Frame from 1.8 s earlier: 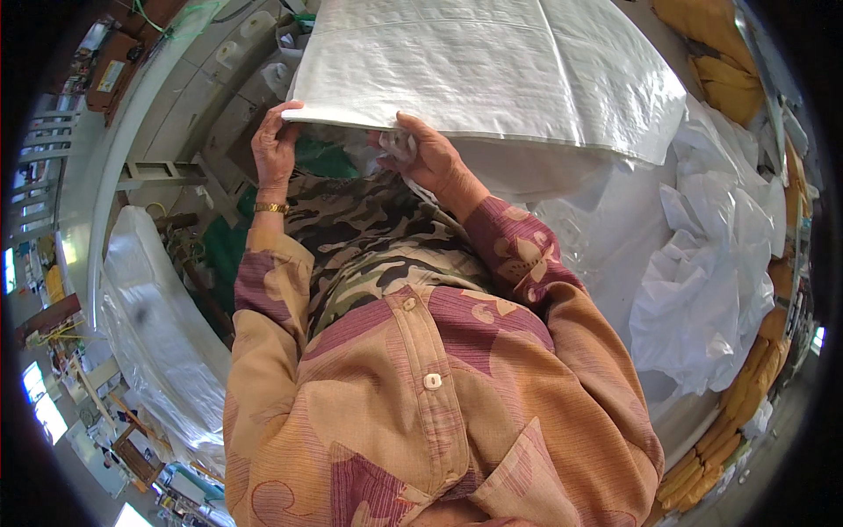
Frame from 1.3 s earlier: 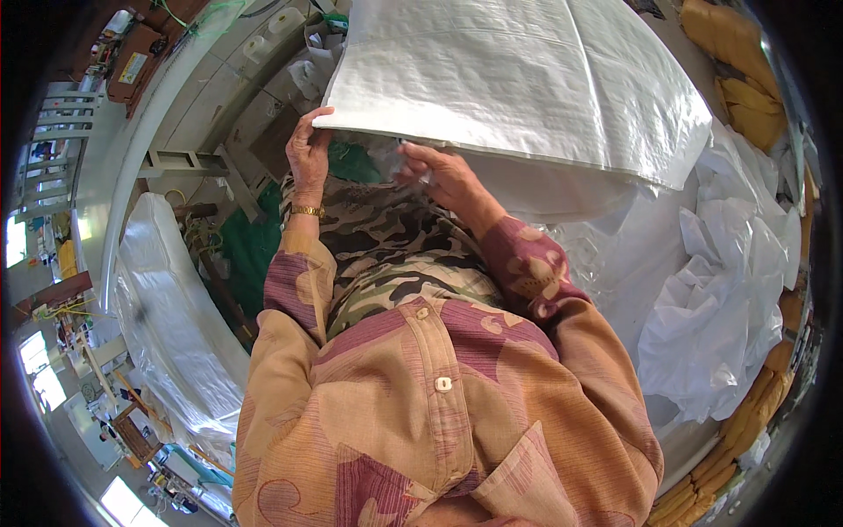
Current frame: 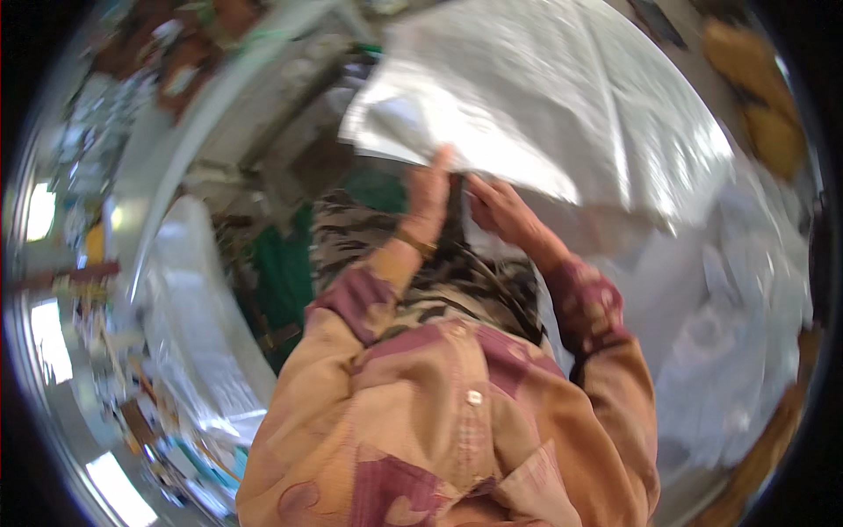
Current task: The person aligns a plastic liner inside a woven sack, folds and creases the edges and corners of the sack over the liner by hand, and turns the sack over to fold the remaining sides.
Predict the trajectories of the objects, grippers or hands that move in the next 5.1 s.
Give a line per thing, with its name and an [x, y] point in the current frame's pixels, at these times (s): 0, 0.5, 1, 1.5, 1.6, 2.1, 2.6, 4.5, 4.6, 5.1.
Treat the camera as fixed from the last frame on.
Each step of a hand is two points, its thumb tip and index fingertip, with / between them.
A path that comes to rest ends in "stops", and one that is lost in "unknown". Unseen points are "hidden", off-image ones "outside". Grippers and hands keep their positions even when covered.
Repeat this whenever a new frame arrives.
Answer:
white woven sack: [540, 112] [552, 107] [556, 108] [563, 108] [565, 109] [569, 116] [588, 112] [556, 112] [561, 117] [536, 127]
clear plastic strip: hidden hidden hidden [565, 200] [557, 203] [666, 268] [625, 225] hidden hidden hidden
left hand: [443, 146]/[452, 155] [479, 150]/[482, 159] [459, 159]/[463, 167] [442, 137]/[447, 131] [441, 136]/[443, 133] [391, 127]/[389, 118] [393, 91]/[401, 94] [336, 88]/[343, 88] [342, 91]/[350, 92] [437, 211]/[446, 206]
right hand: [468, 176]/[478, 205] [504, 182]/[507, 203] [500, 197]/[493, 215] [574, 203]/[568, 223] [577, 216]/[570, 234] [704, 310]/[701, 313] [647, 238]/[645, 235] [630, 343]/[634, 347] [642, 292]/[647, 303] [636, 239]/[650, 225]

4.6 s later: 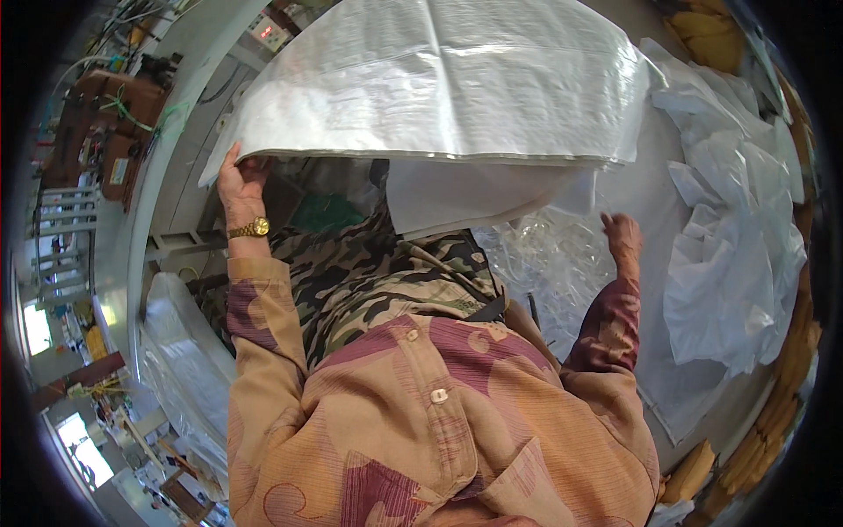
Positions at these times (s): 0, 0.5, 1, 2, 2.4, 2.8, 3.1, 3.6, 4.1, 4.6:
white woven sack: [441, 82] [416, 101] [419, 88] [467, 142] [466, 153] [457, 156] [453, 152] [456, 150] [451, 146] [443, 147]
left hand: [237, 142]/[245, 140] [341, 214]/[352, 206] [393, 207]/[405, 203] [431, 251]/[424, 228] [424, 242]/[414, 229] [422, 227]/[417, 222] [419, 224]/[419, 217] [388, 210]/[387, 206] stops
right hand: [597, 217]/[608, 225] [567, 166]/[577, 148] [545, 170]/[544, 154] [472, 212]/[471, 222] [482, 223]/[488, 223] [458, 231]/[458, 221] [427, 227]/[423, 218] [429, 198]/[430, 195] [409, 206]/[409, 197] [403, 210]/[405, 204]

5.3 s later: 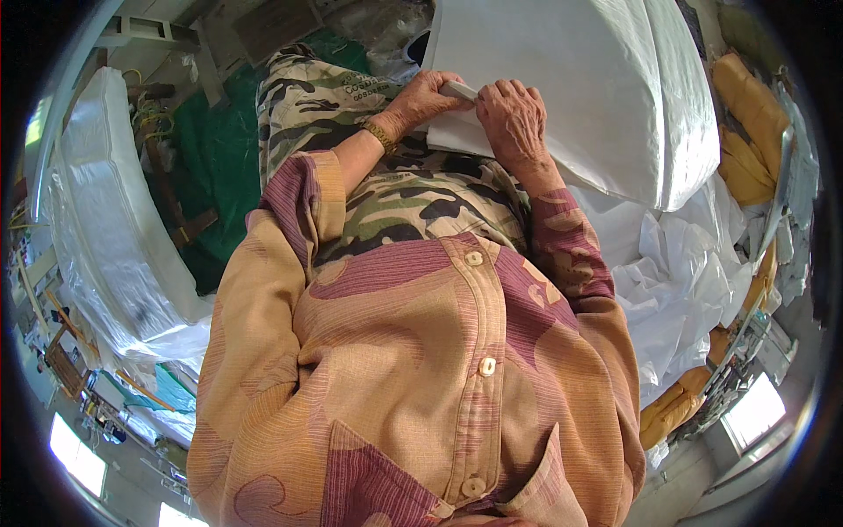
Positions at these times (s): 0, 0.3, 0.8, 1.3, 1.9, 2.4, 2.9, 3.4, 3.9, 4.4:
left hand: [471, 107]/[467, 101] [465, 110]/[459, 101] [474, 114]/[465, 107] [471, 107]/[460, 105] [473, 115]/[463, 106] [468, 125]/[466, 118] [480, 120]/[474, 116] [475, 117]/[462, 110] [471, 112]/[457, 104] [466, 121]/[461, 112]
right hand: [481, 102]/[485, 99] [478, 112]/[480, 105] [499, 111]/[506, 116] [498, 126]/[503, 122] [493, 129]/[498, 129] [479, 136]/[486, 130] [488, 124]/[500, 129] [547, 146]/[544, 146] [555, 173]/[543, 174] [522, 142]/[511, 145]

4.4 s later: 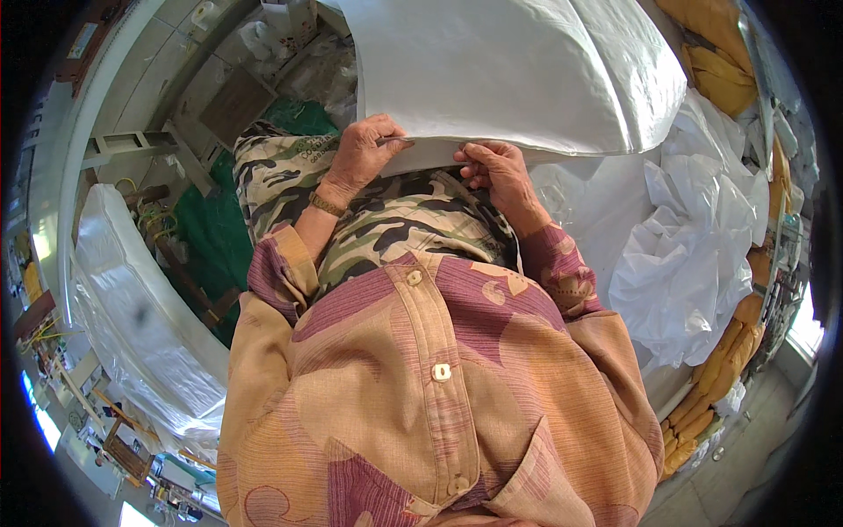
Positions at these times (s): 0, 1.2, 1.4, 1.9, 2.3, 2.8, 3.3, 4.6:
white woven sack: [511, 72] [527, 54] [539, 42] [571, 47] [560, 39] [582, 22] [546, 33] [540, 84]
left hand: [411, 144]/[404, 138] [408, 176]/[409, 151] [395, 158]/[406, 146] [375, 108]/[385, 100] [374, 134]/[386, 126] [472, 104]/[482, 100] [373, 157]/[398, 130] [357, 318]/[363, 261]
right hand: [469, 143]/[462, 150] [557, 137]/[544, 147] [551, 140]/[540, 155] [566, 121]/[545, 123] [626, 115]/[626, 113] [688, 73]/[686, 73] [653, 116]/[653, 112] [517, 240]/[505, 215]

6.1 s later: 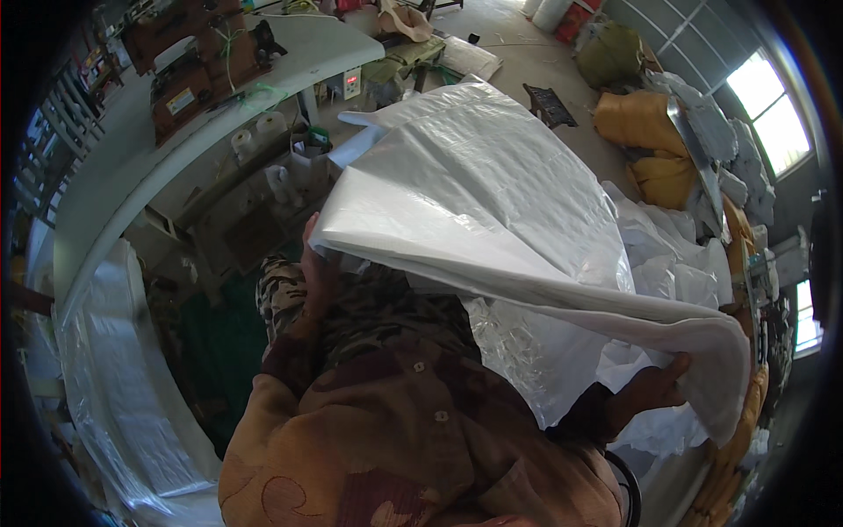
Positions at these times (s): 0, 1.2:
white woven sack: [501, 211] [515, 221]
left hand: [340, 249]/[322, 226] [460, 191]/[442, 199]
right hand: [684, 355]/[693, 357] [623, 301]/[623, 305]

